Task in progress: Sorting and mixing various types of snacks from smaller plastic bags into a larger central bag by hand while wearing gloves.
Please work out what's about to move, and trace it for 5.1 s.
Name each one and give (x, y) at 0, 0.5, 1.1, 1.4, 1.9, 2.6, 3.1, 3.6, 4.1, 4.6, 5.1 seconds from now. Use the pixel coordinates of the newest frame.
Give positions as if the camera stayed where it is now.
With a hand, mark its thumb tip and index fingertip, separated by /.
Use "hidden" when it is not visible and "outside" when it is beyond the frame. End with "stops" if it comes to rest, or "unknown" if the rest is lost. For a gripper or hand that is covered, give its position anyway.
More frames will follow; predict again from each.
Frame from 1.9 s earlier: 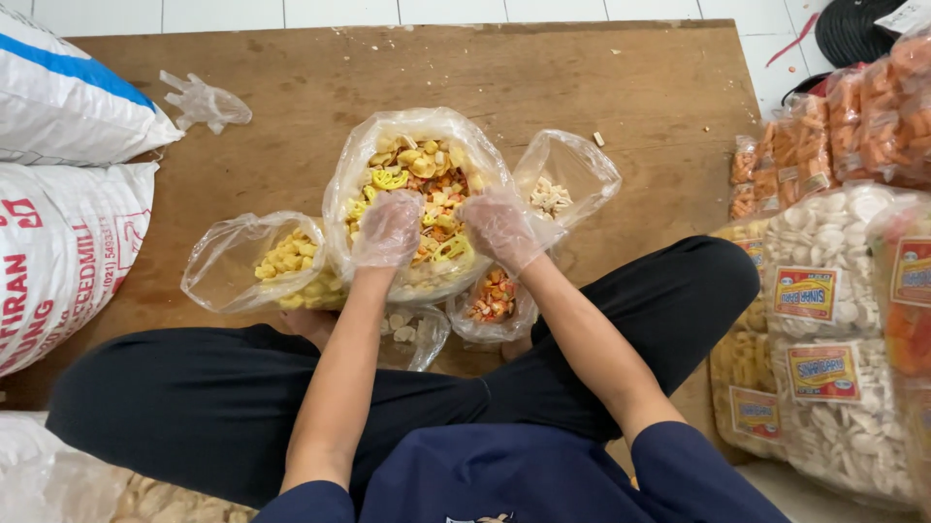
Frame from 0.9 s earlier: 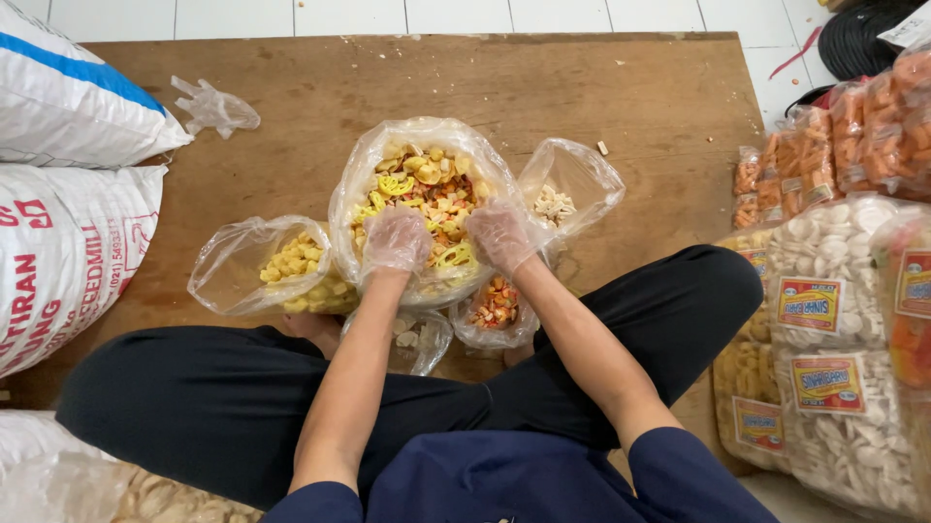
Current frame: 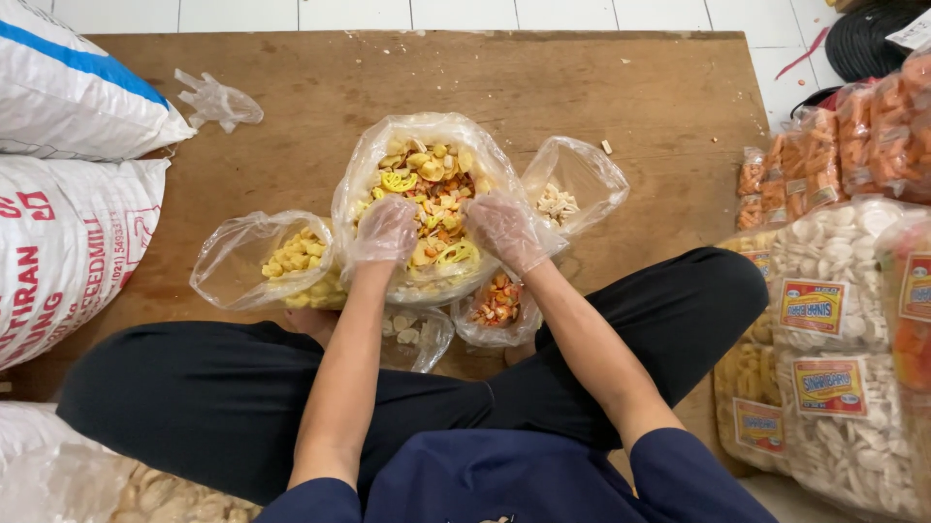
handful of small white crackers: hidden hidden hidden hidden hidden (499, 180) (580, 162) (596, 164) hidden hidden hidden
left hand: (411, 239)/(410, 240) (419, 243)/(419, 243) (413, 242)/(414, 236) (412, 232)/(409, 231) (420, 242)/(416, 241) (473, 208)/(469, 208) (564, 174)/(557, 176) (577, 174)/(569, 173) (495, 176)/(488, 176) (401, 208)/(399, 212) (393, 237)/(393, 237)
right hand: (474, 212)/(474, 213) (461, 221)/(464, 210) (460, 222)/(462, 213) (460, 223)/(462, 215) (459, 220)/(462, 214) (493, 187)/(501, 183) (578, 173)/(582, 165) (598, 171)/(599, 162) (538, 180)/(539, 172) (456, 224)/(452, 213) (450, 238)/(451, 230)

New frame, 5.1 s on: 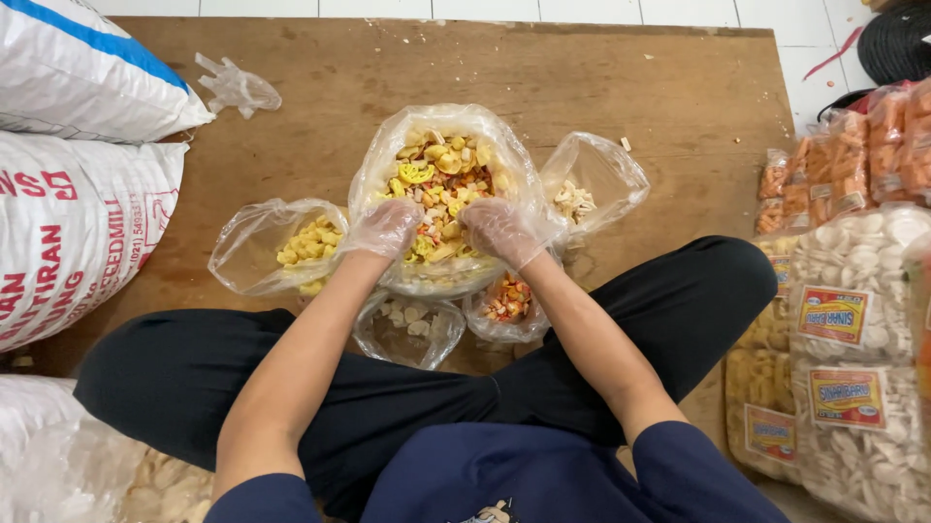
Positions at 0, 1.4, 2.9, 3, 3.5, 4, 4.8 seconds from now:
left hand: (417, 232)/(417, 232) (426, 231)/(419, 241) (491, 235)/(507, 242) (501, 237)/(511, 245) (509, 239)/(512, 241) (519, 249)/(516, 252) (450, 203)/(455, 206)
right hand: (472, 235)/(474, 227) (479, 212)/(483, 206) (527, 248)/(543, 243) (528, 250)/(546, 246) (536, 264)/(545, 250) (541, 275)/(548, 269) (470, 225)/(472, 214)

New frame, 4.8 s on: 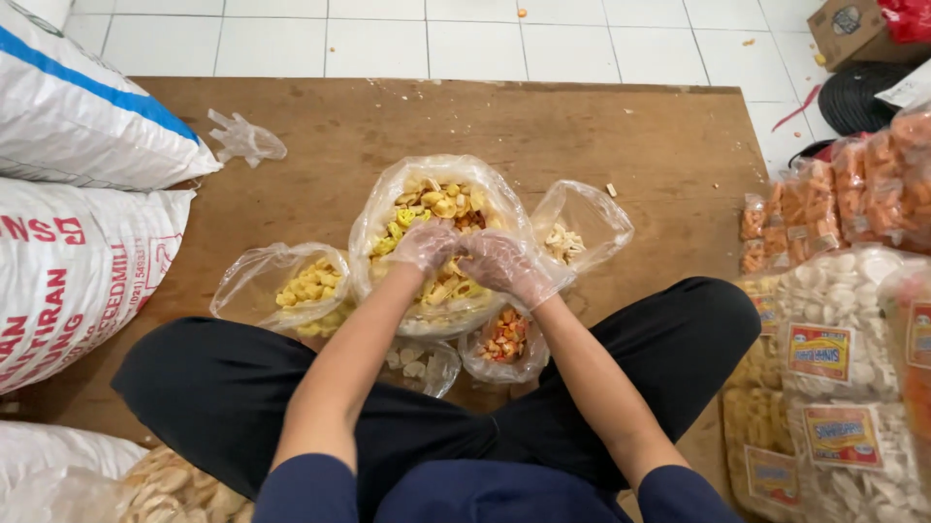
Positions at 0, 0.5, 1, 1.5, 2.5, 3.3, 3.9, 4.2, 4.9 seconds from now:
handful of orange crackers: hidden hidden hidden hidden (438, 235) (439, 227) (452, 229) (474, 243) (525, 315)
left hand: (443, 246)/(448, 249) (456, 243)/(448, 251) (410, 254)/(408, 265) (412, 233)/(412, 243) (414, 231)/(409, 236) (443, 230)/(441, 224) (448, 235)/(449, 229) (471, 255)/(473, 250) (530, 319)/(522, 321)
right hand: (462, 267)/(464, 257) (466, 262)/(467, 251) (464, 246)/(455, 235) (450, 259)/(434, 240) (438, 245)/(434, 235) (434, 237)/(437, 227) (465, 235)/(467, 232) (481, 245)/(483, 241) (533, 325)/(538, 312)

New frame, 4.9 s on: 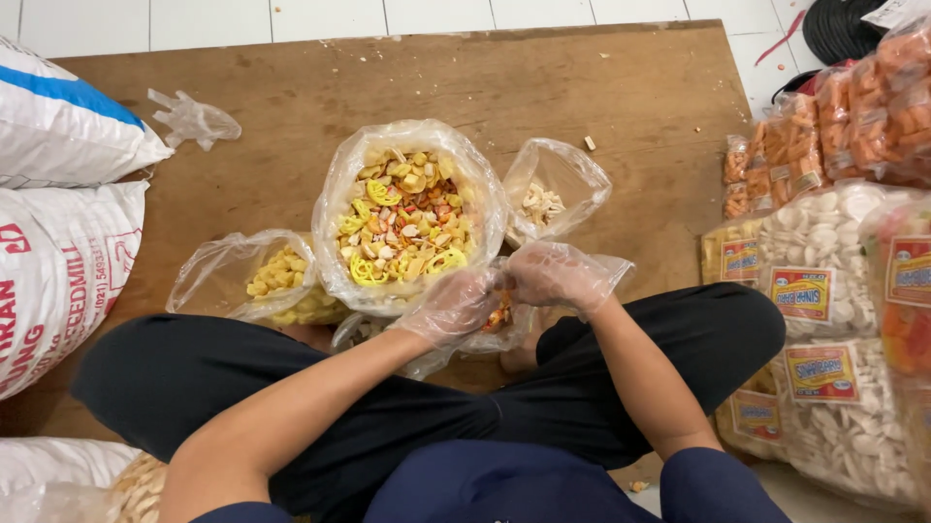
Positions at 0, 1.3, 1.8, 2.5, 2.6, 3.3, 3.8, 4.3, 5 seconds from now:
left hand: (503, 295)/(496, 297) (400, 219)/(410, 213) (378, 221)/(397, 215) (383, 219)/(401, 210) (386, 220)/(402, 211) (401, 210)/(400, 199) (406, 210)/(405, 202) (406, 204)/(401, 201) (390, 204)/(392, 204)
right hand: (508, 299)/(513, 285) (477, 200)/(489, 204) (451, 194)/(461, 194) (421, 218)/(415, 214) (419, 217)/(411, 211) (407, 207)/(403, 193) (405, 208)/(400, 198) (398, 210)/(395, 202) (415, 198)/(412, 189)

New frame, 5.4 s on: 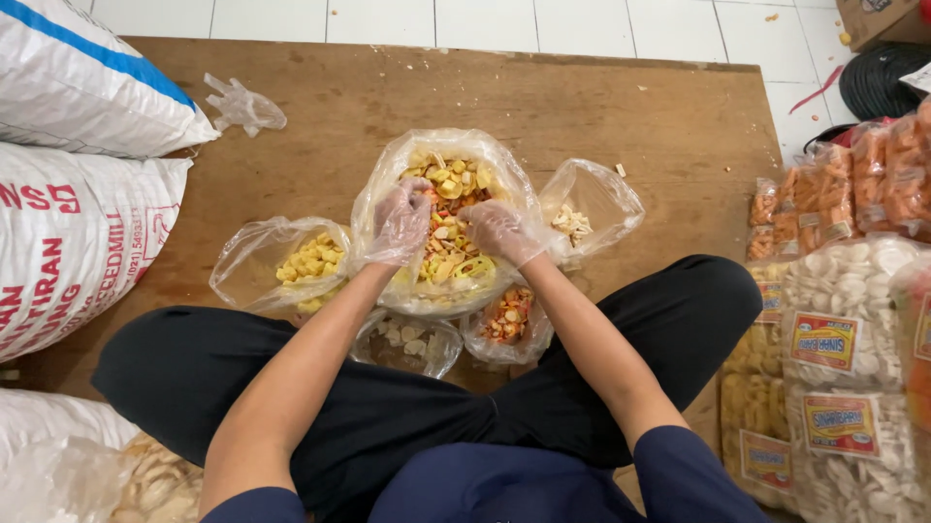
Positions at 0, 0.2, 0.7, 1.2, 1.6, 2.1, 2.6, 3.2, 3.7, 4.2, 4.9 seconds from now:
left hand: (424, 200)/(432, 192) (415, 198)/(429, 190) (407, 229)/(407, 228) (420, 225)/(422, 224) (429, 205)/(436, 198) (412, 227)/(411, 233) (440, 227)/(435, 238) (516, 279)/(521, 274) (533, 313)/(534, 304) (531, 326)/(534, 313) (515, 284)/(520, 294)
right hand: (464, 220)/(491, 210) (485, 206)/(505, 216) (485, 212)/(497, 220) (467, 216)/(469, 221) (470, 217)/(470, 215) (470, 224)/(469, 223) (477, 216)/(478, 218) (533, 264)/(546, 258) (547, 292)/(552, 279) (549, 301)/(551, 289) (525, 285)/(538, 269)

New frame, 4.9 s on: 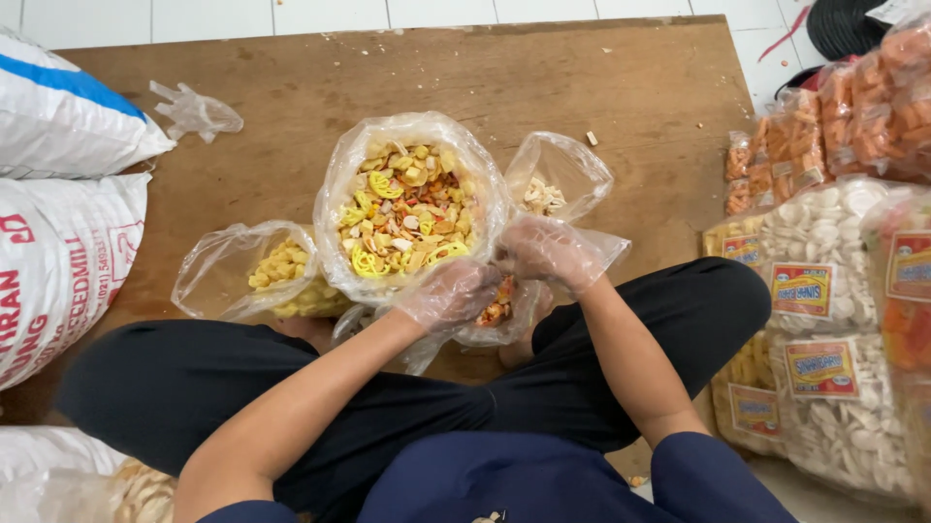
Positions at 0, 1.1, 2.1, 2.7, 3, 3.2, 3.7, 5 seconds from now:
left hand: (488, 272)/(494, 281) (396, 246)/(399, 249) (389, 237)/(388, 245) (351, 293)/(353, 286) (353, 316)/(356, 300) (360, 321)/(357, 313) (362, 331)/(354, 329) (382, 248)/(386, 252)
right hand: (495, 273)/(508, 254) (419, 231)/(411, 232) (401, 232)/(399, 227) (374, 291)/(377, 285) (365, 326)/(367, 320) (362, 336)/(366, 328) (367, 338)/(370, 332) (432, 194)/(434, 200)

